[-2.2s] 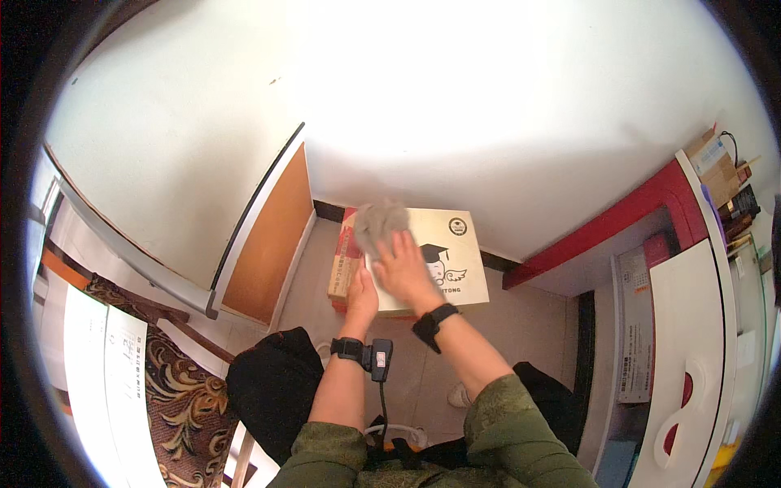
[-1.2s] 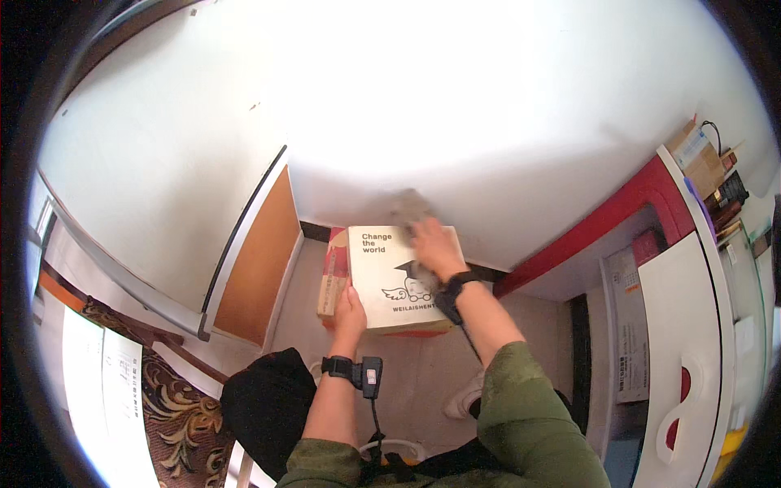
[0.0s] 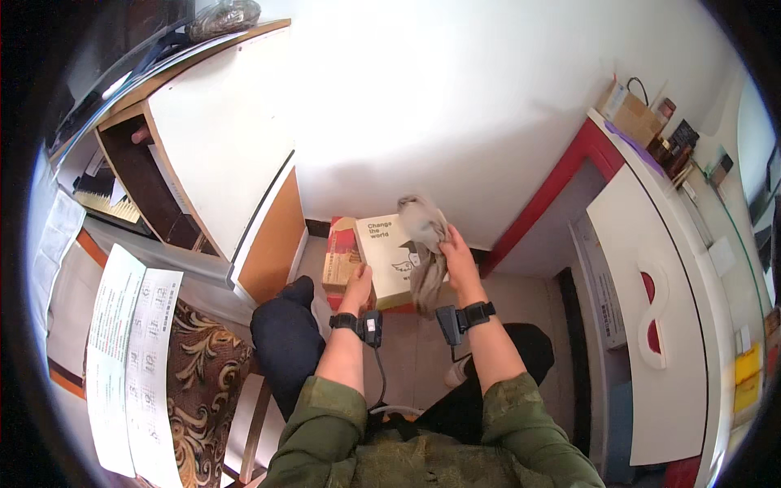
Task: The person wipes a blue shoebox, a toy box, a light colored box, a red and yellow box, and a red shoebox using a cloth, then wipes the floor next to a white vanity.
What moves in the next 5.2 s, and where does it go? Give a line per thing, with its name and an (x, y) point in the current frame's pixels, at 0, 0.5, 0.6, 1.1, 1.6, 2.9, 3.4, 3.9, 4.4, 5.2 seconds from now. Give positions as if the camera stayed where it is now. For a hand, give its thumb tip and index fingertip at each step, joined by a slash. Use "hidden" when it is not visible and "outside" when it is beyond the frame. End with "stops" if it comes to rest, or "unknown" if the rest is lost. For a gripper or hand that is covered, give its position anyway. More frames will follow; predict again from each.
gray cloth: (425, 238) (373, 243) (369, 251) (372, 280) (447, 301) (457, 287) (400, 219) (395, 215) (450, 242) (421, 275)
cream shoebox with graduate cartoon: (397, 259) (416, 254) (410, 256) (410, 258) (408, 262) (403, 265) (403, 267) (403, 269) (393, 268) (364, 262)
left hand: (370, 263)/(369, 260) (368, 266)/(368, 263) (364, 270)/(365, 266) (366, 280)/(367, 268) (372, 269)/(367, 263) (379, 286)/(351, 223) unknown
right hand: (440, 241)/(443, 223) (386, 270)/(385, 254) (381, 283)/(380, 267) (390, 321)/(384, 306) (459, 314)/(458, 307) (475, 278)/(475, 273) (412, 252)/(412, 231) (414, 258)/(410, 237) (472, 236)/(463, 236) (441, 263)/(425, 261)

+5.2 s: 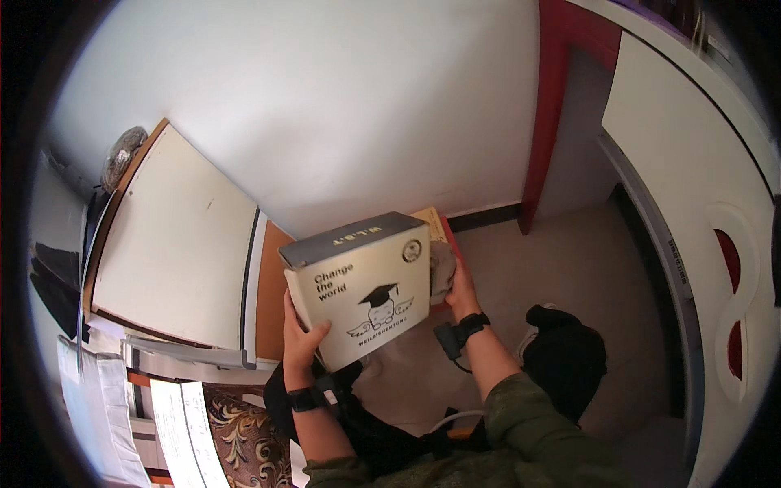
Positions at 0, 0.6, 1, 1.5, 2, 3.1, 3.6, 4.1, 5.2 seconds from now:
gray cloth: (442, 268) (436, 253) (476, 240) (403, 248) (440, 316) (429, 293) (472, 264) hidden (248, 419)
cream shoebox with graduate cartoon: (360, 290) (361, 276) (388, 287) (375, 260) (379, 252) (396, 248) (403, 251) (363, 233) (191, 427)
left hand: (327, 322)/(296, 284) (313, 298)/(303, 288) (346, 311)/(371, 308) (333, 313)/(362, 296) (342, 300)/(374, 283) (404, 294)/(412, 286) (405, 307)/(405, 302) (364, 383)/(327, 328) outside
right hand: (456, 247)/(443, 250) (444, 271)/(441, 276) (449, 251)/(454, 252) (381, 282)/(399, 282) (438, 295)/(437, 285) (423, 309)/(425, 298) (483, 249)/(480, 248) (489, 241)/(462, 226) (208, 404)/(204, 381)

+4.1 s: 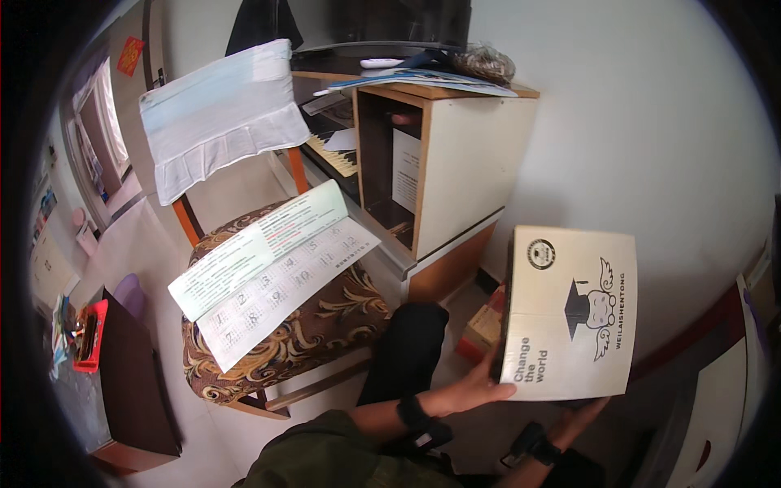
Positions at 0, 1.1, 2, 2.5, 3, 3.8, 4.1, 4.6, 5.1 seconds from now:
gray cloth: hidden (361, 305) (478, 357) (506, 348) (538, 361) (566, 349) (506, 302) (569, 341) (552, 399)
cream shoebox with graduate cartoon: (570, 314) (282, 239) (316, 240) (332, 235) stops
red and yellow box with woman's portrait: (486, 323) (486, 323) (486, 323) (486, 323) (486, 323) (528, 302) (531, 307) (535, 312) (530, 318)
left hand: (516, 386)/(510, 334) (238, 327)/(241, 301) (317, 288)/(310, 255) (503, 319)/(507, 310) (467, 328)/(465, 331) (475, 344)/(472, 339) (475, 347)/(471, 341) (475, 344)/(473, 338) (473, 340)/(474, 340)
right hand: (614, 386)/(605, 366) (356, 260)/(367, 244) (501, 329)/(500, 318) (534, 326)/(535, 320) (541, 358)/(557, 359) (553, 361)/(562, 352) (497, 318)/(500, 305) (564, 354)/(572, 343) (544, 397)/(560, 395)

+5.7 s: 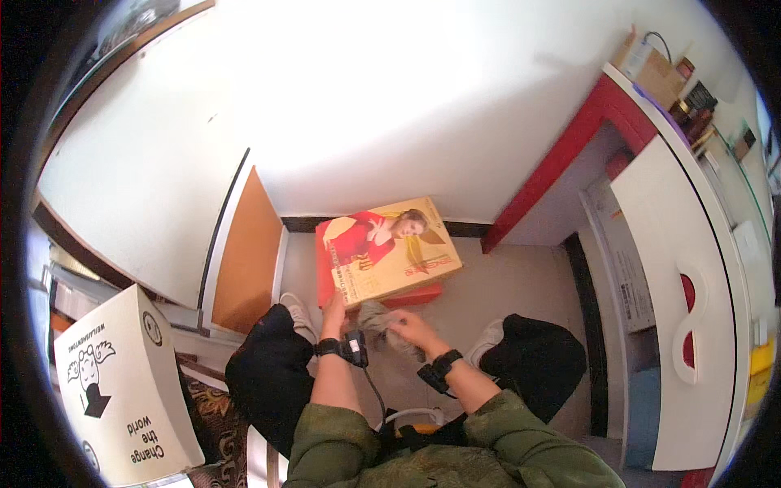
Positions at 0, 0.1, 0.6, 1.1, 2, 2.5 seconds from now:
gray cloth: (381, 325) (426, 309) (446, 302) (444, 309) (448, 294) (457, 274)
red and yellow box with woman's portrait: (388, 253) (411, 249) (409, 254) (417, 271) (421, 253) (416, 242)
left hand: (337, 285)/(344, 286) (354, 281)/(357, 286) (336, 268)/(331, 268) (342, 242)/(342, 248) (338, 286)/(335, 287) (342, 294)/(349, 307)
right hand: (388, 321)/(387, 308) (437, 292)/(438, 288) (455, 279)/(459, 271) (457, 288)/(458, 282) (457, 277)/(463, 268) (457, 259)/(460, 258)

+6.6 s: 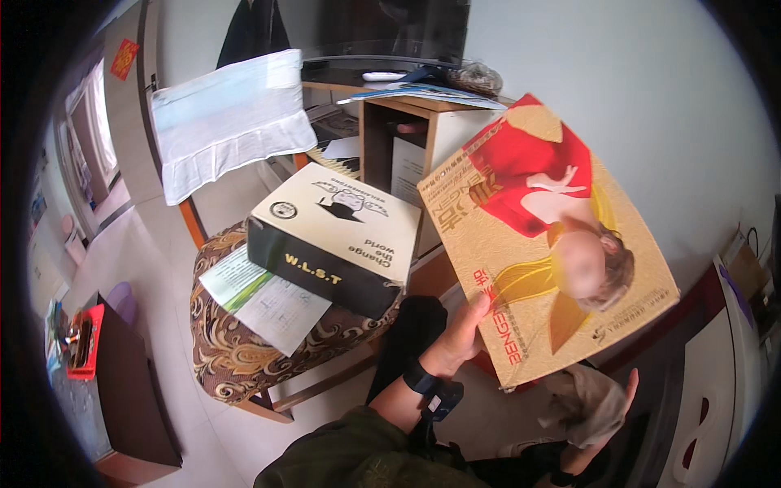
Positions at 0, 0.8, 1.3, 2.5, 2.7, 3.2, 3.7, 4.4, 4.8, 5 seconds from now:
gray cloth: (586, 405) (440, 314) (442, 323) (564, 339) (617, 352) (663, 353) (683, 325) (584, 301) (509, 347) (510, 348)
red and yellow box with woman's portrait: (547, 238) (311, 208) (308, 223) (271, 198) stops
red shoebox: hidden (513, 335) (513, 335) (513, 335) (513, 335) (513, 335) (513, 335) (513, 335) (513, 335) (526, 323)
left hand: (483, 292)/(511, 281) (311, 312)/(272, 275) (330, 304)/(276, 268) (427, 301)/(439, 292) (473, 292)/(485, 287) (507, 313)/(512, 315) (511, 327)/(514, 332) (484, 341)/(484, 346) (453, 331)/(440, 321) (456, 340)/(449, 334)
right hand: (611, 391)/(628, 367) (425, 272)/(430, 237) (446, 269)/(442, 256) (598, 315)/(594, 313) (651, 331)/(647, 327) (701, 326)/(698, 322) (732, 285)/(730, 275) (638, 287)/(633, 287) (525, 360)/(539, 355) (505, 357)/(520, 347)

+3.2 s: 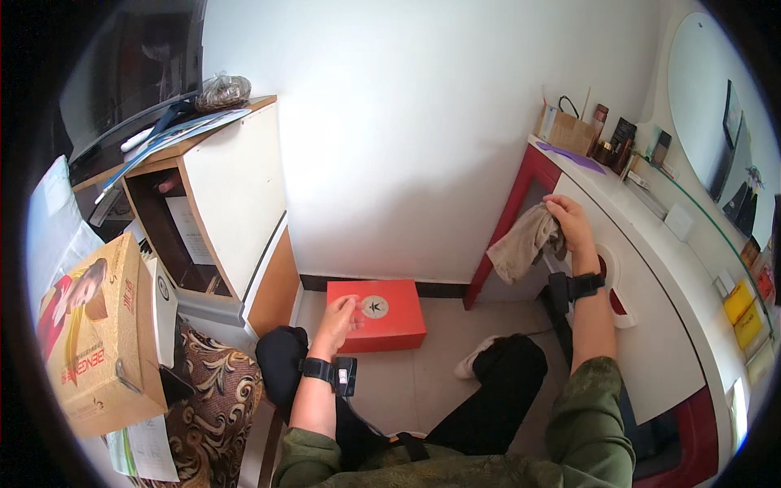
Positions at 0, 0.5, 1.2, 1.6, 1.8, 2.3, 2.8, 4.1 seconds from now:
gray cloth: (525, 242) (529, 212) (416, 243) (381, 318) (382, 318) (395, 345) (402, 307) (371, 349)
red shoebox: (375, 314) (375, 314) (375, 314) (375, 314) (377, 292) (383, 303) stops
left hand: (352, 296)/(358, 294) (366, 304)/(372, 306) (354, 329)/(358, 332) (324, 337)/(307, 336) (333, 343)/(323, 342) (344, 357)/(340, 362) (350, 355)/(346, 357) (330, 358)/(345, 356)
right hand: (550, 199)/(544, 197) (565, 153)/(557, 145) (461, 202)/(457, 204) (402, 320)/(412, 307) (383, 328)/(390, 312) (407, 353)/(404, 341) (387, 304)/(392, 296) (356, 368)/(352, 350)

